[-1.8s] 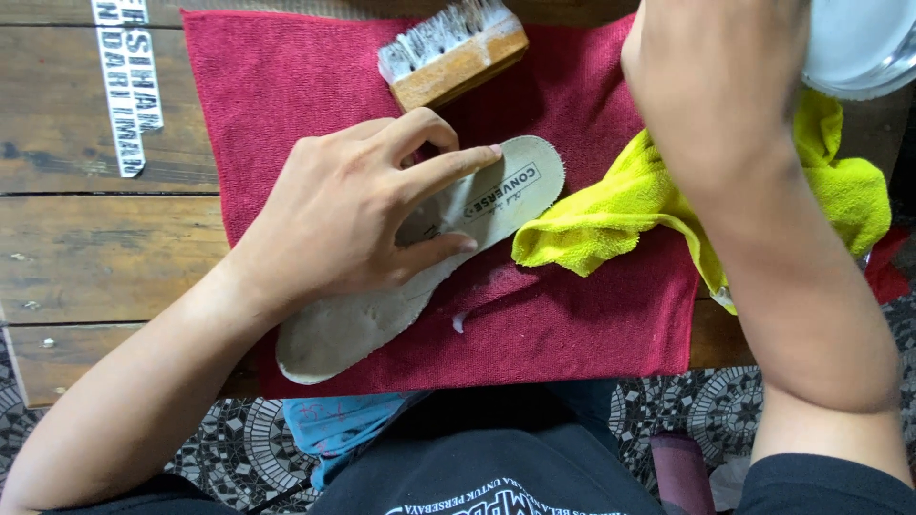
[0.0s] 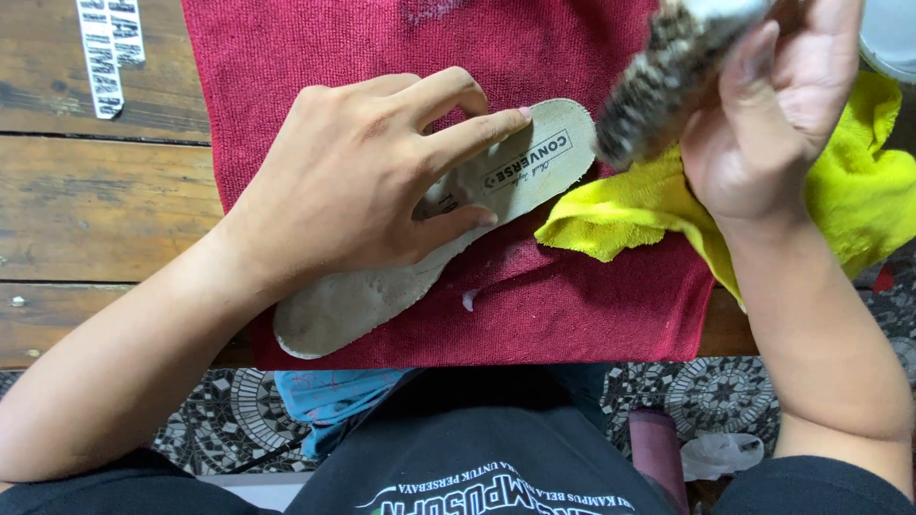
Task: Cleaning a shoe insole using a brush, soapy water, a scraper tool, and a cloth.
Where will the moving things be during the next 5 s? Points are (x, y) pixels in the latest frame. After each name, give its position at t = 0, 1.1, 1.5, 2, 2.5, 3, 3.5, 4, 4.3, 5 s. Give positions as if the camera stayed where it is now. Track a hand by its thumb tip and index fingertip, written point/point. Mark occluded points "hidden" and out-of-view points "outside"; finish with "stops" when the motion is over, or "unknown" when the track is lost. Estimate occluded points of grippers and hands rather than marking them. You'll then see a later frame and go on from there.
beige Converse insole: (432, 233) (424, 208) (411, 205) stops
wooden scrub brush: (680, 72) (584, 102) (597, 109) (591, 114) (568, 151) (579, 125) (570, 145) (566, 131) (563, 145) (544, 155)
left hand: (498, 214)/(526, 118) (473, 198)/(498, 78) (474, 204)/(499, 86) (484, 208)/(501, 91) (485, 208)/(500, 90) (482, 203)/(499, 90) (482, 200)/(502, 86) (480, 208)/(500, 88) (486, 207)/(499, 87) (485, 204)/(496, 86)
right hand: (744, 36)/outside (598, 150)/(605, 69) (563, 128)/(551, 90) (550, 114)/(543, 91) (541, 151)/(524, 132) (542, 121)/(541, 90) (537, 150)/(527, 119) (538, 145)/(530, 99) (537, 155)/(522, 121) (518, 166)/(499, 141)

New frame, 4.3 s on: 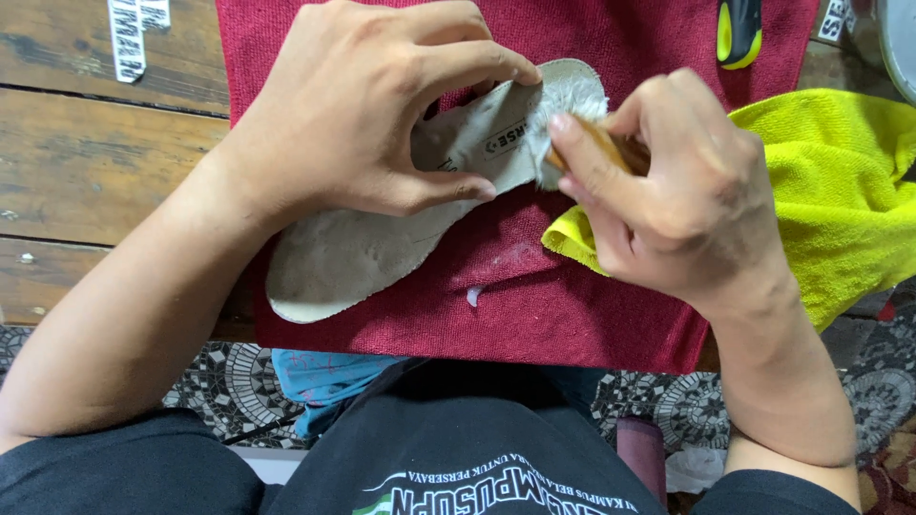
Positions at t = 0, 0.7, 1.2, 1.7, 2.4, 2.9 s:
beige Converse insole: (432, 195) (429, 196) (433, 192) (428, 208) (483, 223) (466, 206)
wooden scrub brush: (590, 145) (569, 153) (736, 53) (608, 7) (637, 16) (637, 16)
yellow microfiber cloth: (784, 200) (784, 200) (784, 200) (784, 200) (754, 191) (748, 133)
left hand: (504, 201)/(529, 79) (504, 197)/(526, 79) (504, 199)/(534, 66) (474, 137)/(520, 84) (508, 138)/(533, 126) (497, 182)/(527, 110)
right hand: (560, 152)/(549, 117) (541, 162)/(524, 135) (720, 54)/(755, 22) (609, 25)/outside (735, 167)/(753, 166) (709, 67)/(737, 65)

